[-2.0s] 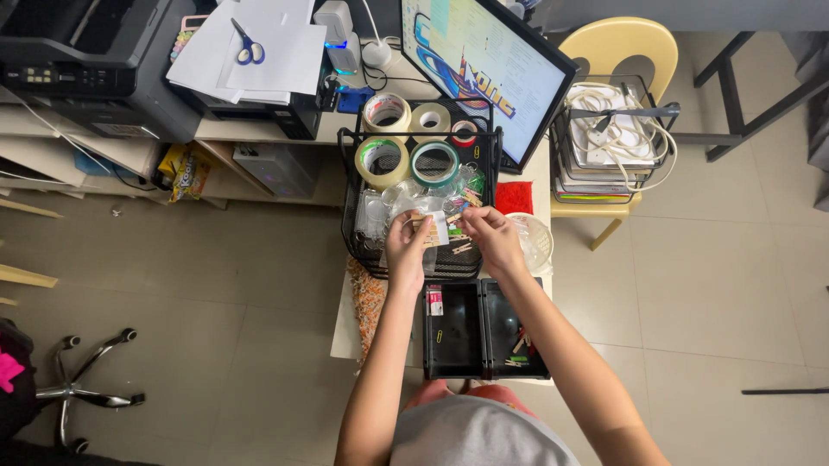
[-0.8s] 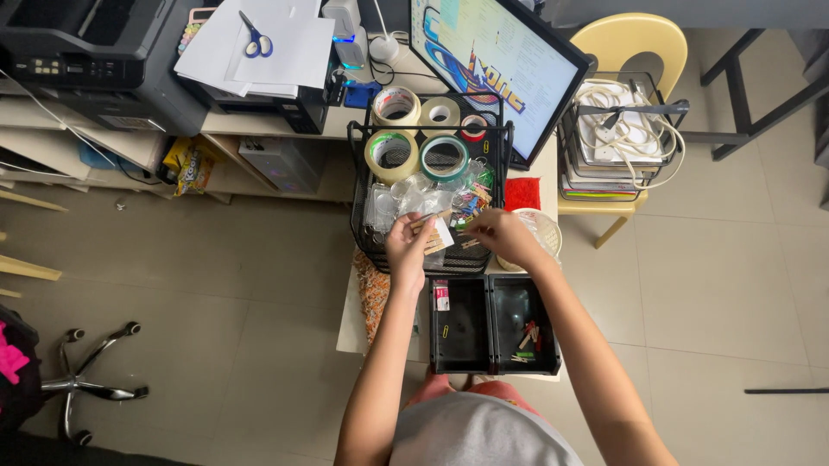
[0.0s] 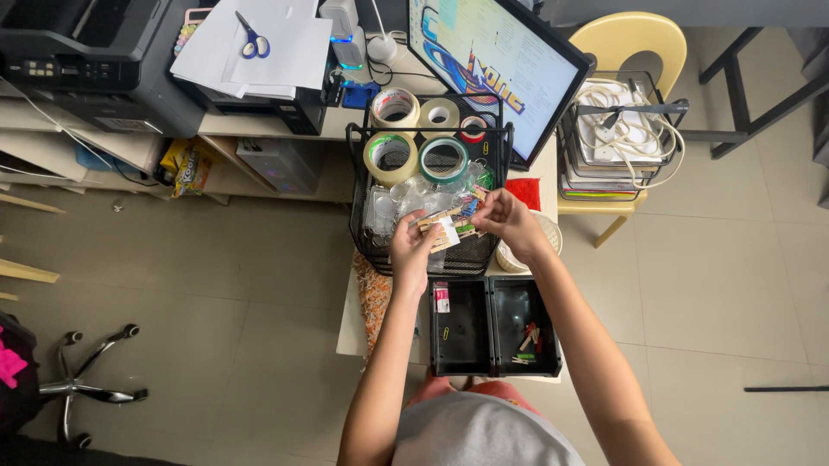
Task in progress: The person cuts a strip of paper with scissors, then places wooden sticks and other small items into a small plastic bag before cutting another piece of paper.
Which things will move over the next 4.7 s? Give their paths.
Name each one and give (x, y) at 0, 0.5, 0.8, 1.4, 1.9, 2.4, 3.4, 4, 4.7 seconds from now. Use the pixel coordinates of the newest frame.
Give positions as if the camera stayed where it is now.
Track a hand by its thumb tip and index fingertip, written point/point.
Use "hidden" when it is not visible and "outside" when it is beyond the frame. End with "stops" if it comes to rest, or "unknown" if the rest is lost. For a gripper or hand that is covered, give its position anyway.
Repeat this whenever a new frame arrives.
bunch of wooden clothespins on a card: (440, 230) (446, 231) (446, 230) (434, 231) (440, 229) (449, 233) (453, 232) (453, 230) (420, 220)
left hand: (438, 226)/(427, 211) (445, 228)/(435, 213) (445, 227)/(436, 213) (433, 227)/(421, 215) (437, 230)/(428, 213) (448, 233)/(440, 214) (451, 232)/(445, 209) (450, 232)/(445, 209) (427, 223)/(414, 206)
right hand: (476, 220)/(484, 205) (473, 220)/(488, 206) (470, 219)/(485, 206) (487, 243)/(486, 234) (475, 226)/(470, 221) (476, 223)/(495, 212) (477, 224)/(487, 216) (477, 226)/(486, 218) (458, 252)/(452, 237)

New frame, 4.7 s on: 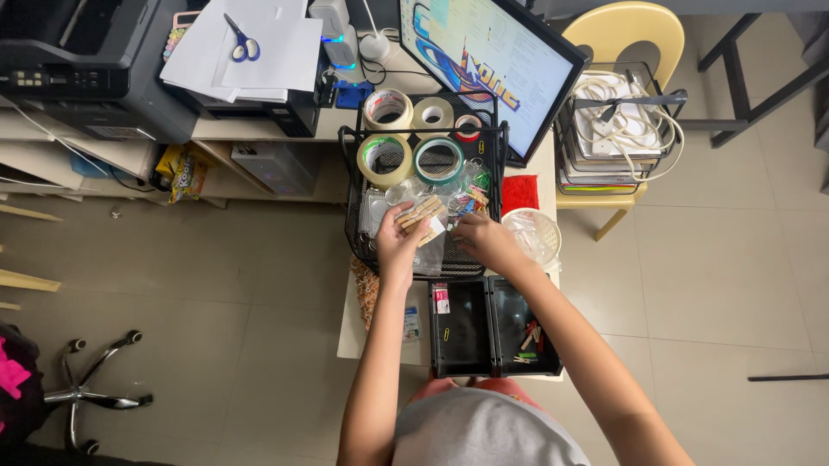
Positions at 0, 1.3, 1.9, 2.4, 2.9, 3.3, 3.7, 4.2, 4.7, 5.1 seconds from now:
bunch of wooden clothespins on a card: (420, 217) (442, 213) (442, 212) (433, 215) (426, 219) (427, 215) (433, 214) (440, 215) (438, 214) (420, 213)
left hand: (427, 220)/(413, 203) (447, 224)/(433, 204) (447, 224)/(433, 204) (443, 222)/(428, 208) (433, 224)/(421, 212) (434, 223)/(421, 209) (441, 223)/(425, 207) (447, 224)/(431, 206) (447, 226)/(429, 207) (431, 222)/(411, 205)
right hand: (459, 249)/(452, 234) (469, 203)/(466, 204) (466, 206)/(465, 205) (467, 206)/(461, 202) (485, 207)/(488, 203) (478, 212)/(486, 201) (478, 209)/(479, 205) (473, 209)/(471, 208) (469, 211)/(465, 209) (486, 199)/(484, 192)

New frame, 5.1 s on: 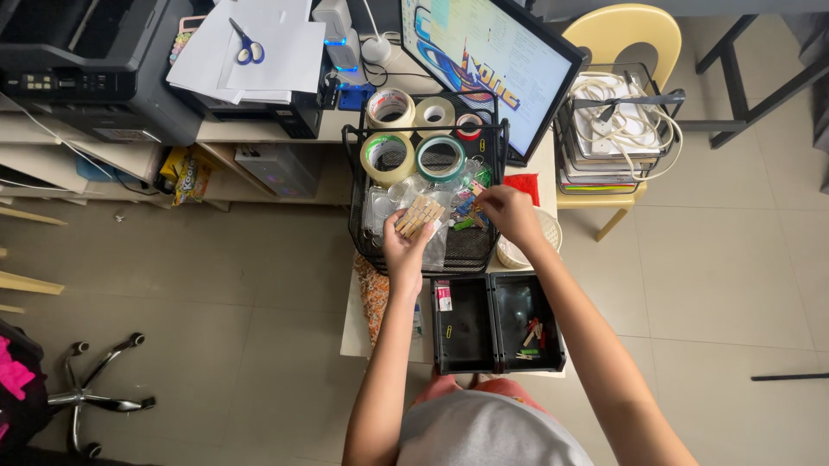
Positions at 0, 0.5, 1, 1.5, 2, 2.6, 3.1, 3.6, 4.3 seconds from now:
bunch of wooden clothespins on a card: (418, 216) (419, 219) (433, 215) (440, 217) (447, 218) (462, 241) (469, 247) (449, 256) (455, 247)
small clear plastic bag: (433, 242) (433, 242) (433, 242) (433, 242) (433, 242) (433, 242) (425, 224) (409, 212) (396, 224)
left hand: (429, 225)/(409, 209) (429, 225)/(410, 210) (440, 227)/(421, 207) (446, 229)/(428, 208) (452, 233)/(436, 208) (457, 246)/(444, 215) (414, 263)/(421, 243) (420, 244)/(423, 239) (426, 263)/(435, 236)
right hand: (483, 201)/(481, 194) (469, 218)/(470, 212) (471, 212)/(465, 210) (477, 214)/(490, 201) (475, 219)/(492, 207) (469, 233)/(461, 228) (481, 233)/(471, 239) (463, 246)/(452, 252) (460, 243)/(468, 239)

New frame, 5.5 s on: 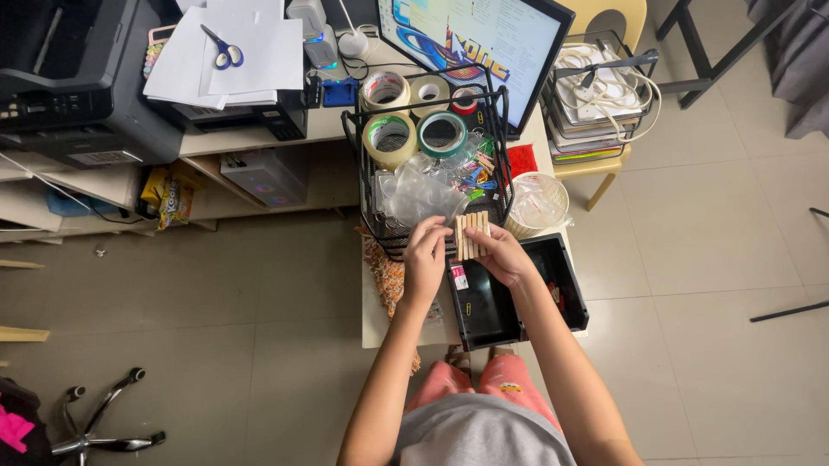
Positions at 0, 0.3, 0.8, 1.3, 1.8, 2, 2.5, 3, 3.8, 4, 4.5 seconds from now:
bunch of wooden clothespins on a card: (471, 236) (468, 237) (468, 241) (470, 225) (473, 222) (472, 219) (468, 225) (465, 223) (445, 231) stops
small clear plastic bag: (426, 198) (424, 195) (421, 194) (423, 193) (425, 190) (425, 189) (427, 183) (423, 188) (395, 209) stops
left hand: (442, 236)/(447, 231) (439, 233)/(445, 220) (435, 230)/(434, 212) (444, 240)/(456, 219) (451, 239)/(455, 227) (450, 239)/(451, 228) (445, 236)/(443, 227) (447, 240)/(439, 229) (432, 225)/(422, 210) (438, 227)/(427, 209) (414, 233)/(427, 225)
right hand: (471, 229)/(463, 227) (468, 232)/(454, 221) (465, 236)/(455, 229) (463, 221)/(463, 217) (470, 214)/(469, 215) (471, 214)/(470, 215) (472, 216)/(467, 212) (469, 216)/(461, 209) (459, 230)/(449, 220) (455, 234)/(450, 231) (463, 232)/(457, 230)

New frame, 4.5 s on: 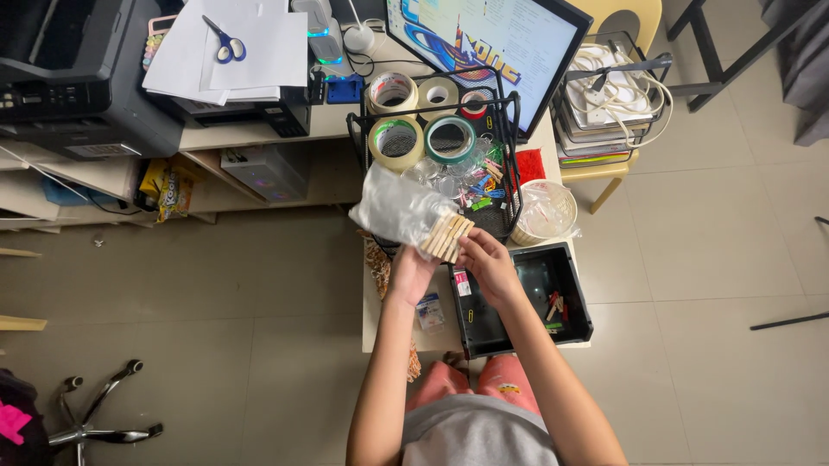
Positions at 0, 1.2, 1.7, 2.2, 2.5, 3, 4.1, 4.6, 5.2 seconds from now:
bunch of wooden clothespins on a card: (447, 237) (459, 231) (454, 225) (446, 226) (439, 225) hidden (429, 229) (433, 229) (426, 234)
small clear plastic bag: (400, 208) (428, 203) (432, 201) (423, 211) (417, 208) (409, 237) (426, 223) (435, 228) (431, 239)
left hand: (416, 236)/(429, 227) (423, 235)/(432, 223) (453, 241)/(450, 233) (454, 241)/(449, 238) (456, 246)/(451, 243) (457, 246)/(453, 240) (434, 238)/(415, 220) (454, 259)/(433, 226) (456, 271)/(447, 237)
right hand: (467, 237)/(460, 234) (474, 233)/(474, 233) (464, 237)/(470, 234) (455, 240)/(456, 235) (457, 233)/(453, 229) (445, 245)/(437, 243) (457, 230)/(441, 226) (450, 239)/(446, 231) (451, 244)/(444, 235)

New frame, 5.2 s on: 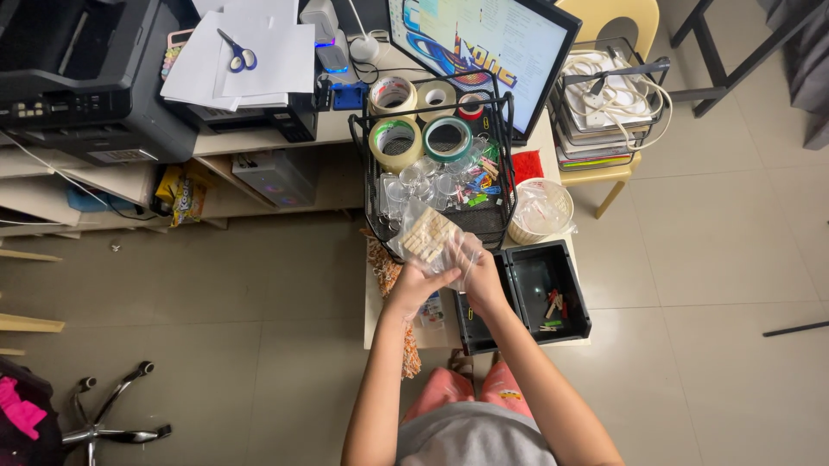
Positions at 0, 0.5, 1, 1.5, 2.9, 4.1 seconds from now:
bunch of wooden clothespins on a card: (429, 237) (424, 253) (436, 249) (435, 261) (457, 198) hidden
small clear plastic bag: (434, 242) (436, 256) (448, 253) (455, 263) (467, 191) hidden
left hand: (457, 273)/(450, 240) (462, 280)/(447, 233) (403, 260)/(426, 246) (448, 267)/(441, 242) (436, 223)/(422, 197) (295, 121)/(293, 112)
right hand: (453, 247)/(447, 238) (448, 254)/(440, 246) (461, 249)/(455, 245) (459, 259)/(461, 259) (475, 205)/(477, 169) (302, 115)/(299, 107)

